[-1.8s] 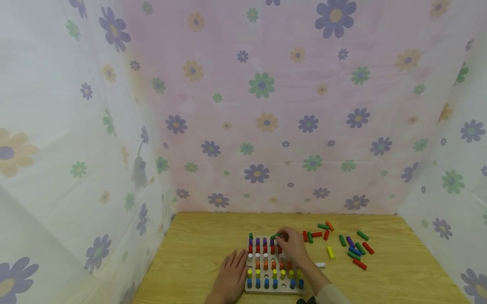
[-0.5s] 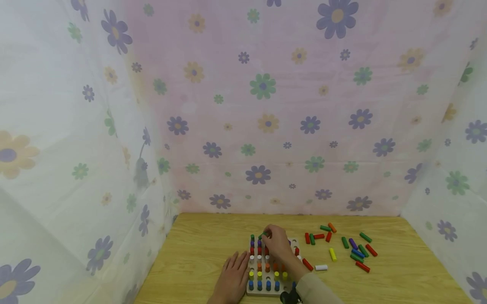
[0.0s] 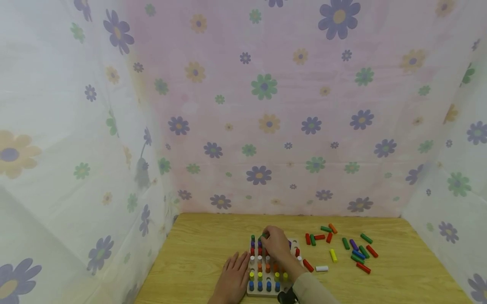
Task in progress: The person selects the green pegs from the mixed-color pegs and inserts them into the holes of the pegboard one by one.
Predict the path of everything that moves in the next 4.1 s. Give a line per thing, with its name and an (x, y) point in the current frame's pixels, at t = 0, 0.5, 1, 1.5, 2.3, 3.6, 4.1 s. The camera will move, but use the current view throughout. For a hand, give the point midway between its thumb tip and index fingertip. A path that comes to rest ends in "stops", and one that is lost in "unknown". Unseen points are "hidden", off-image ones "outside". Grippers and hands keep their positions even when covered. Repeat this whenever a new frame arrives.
right hand: (256, 236) (257, 238) (256, 238) (256, 237) (254, 237) (265, 239) (285, 244)

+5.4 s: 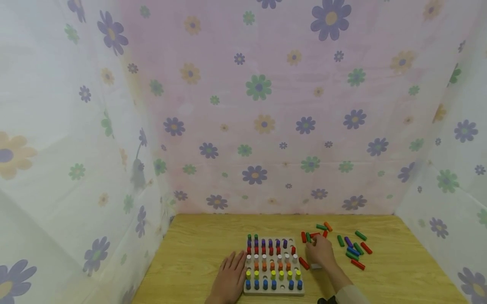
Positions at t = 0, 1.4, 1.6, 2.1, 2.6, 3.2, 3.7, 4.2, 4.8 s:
green peg: (309, 237) (308, 238) (309, 238) (309, 239) (309, 239) (310, 234) (309, 234) (304, 239) (297, 240)
right hand: (305, 243) (305, 244) (305, 244) (305, 245) (305, 245) (307, 239) (307, 237) (301, 238) (293, 239)

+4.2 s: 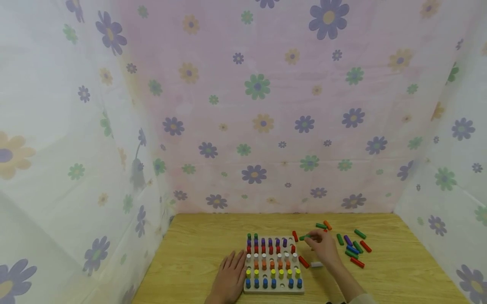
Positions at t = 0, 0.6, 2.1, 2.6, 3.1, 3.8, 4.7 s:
green peg: (304, 237) (297, 239) (281, 239) (278, 239) (273, 238) (266, 235) (267, 235)
right hand: (301, 236) (293, 238) (277, 237) (274, 236) (269, 235) (261, 234) (260, 234)

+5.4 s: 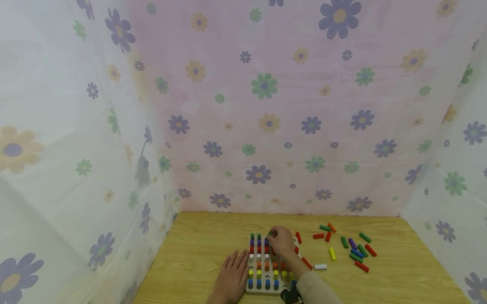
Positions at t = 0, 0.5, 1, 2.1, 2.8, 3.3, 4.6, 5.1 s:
right hand: (262, 235) (261, 235) (263, 235) (261, 235) (260, 236) (260, 235) (276, 238) (288, 245)

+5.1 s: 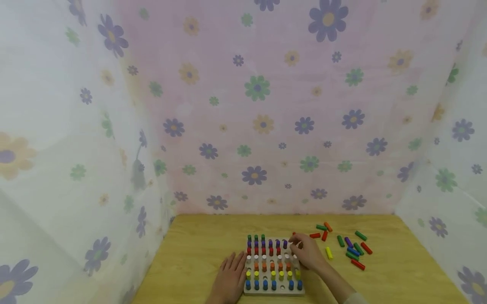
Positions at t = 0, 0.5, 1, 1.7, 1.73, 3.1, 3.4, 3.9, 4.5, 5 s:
green peg: (352, 256) (352, 256) (352, 256) (352, 256) (352, 256) (346, 254) (344, 254) (342, 253) (341, 249) (341, 245)
right hand: (284, 244) (302, 250) (325, 255) (353, 254) (353, 254) (345, 257) (341, 257) (337, 255) (337, 252) (340, 246)

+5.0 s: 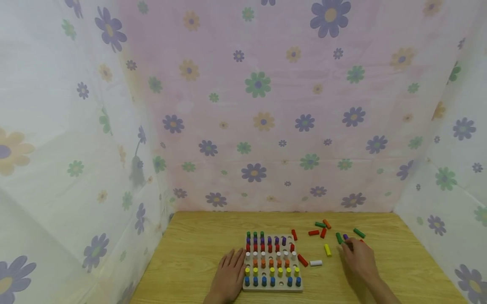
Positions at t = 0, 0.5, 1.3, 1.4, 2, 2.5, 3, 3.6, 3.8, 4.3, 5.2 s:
green peg: (340, 242) (337, 239) (329, 240) (327, 240) (320, 241) (312, 240) (302, 235) (293, 234) (290, 234) (283, 232) (273, 230)
right hand: (338, 244) (334, 240) (324, 241) (322, 241) (316, 241) (308, 239) (298, 235) (289, 234) (286, 234) (278, 232) (268, 228)

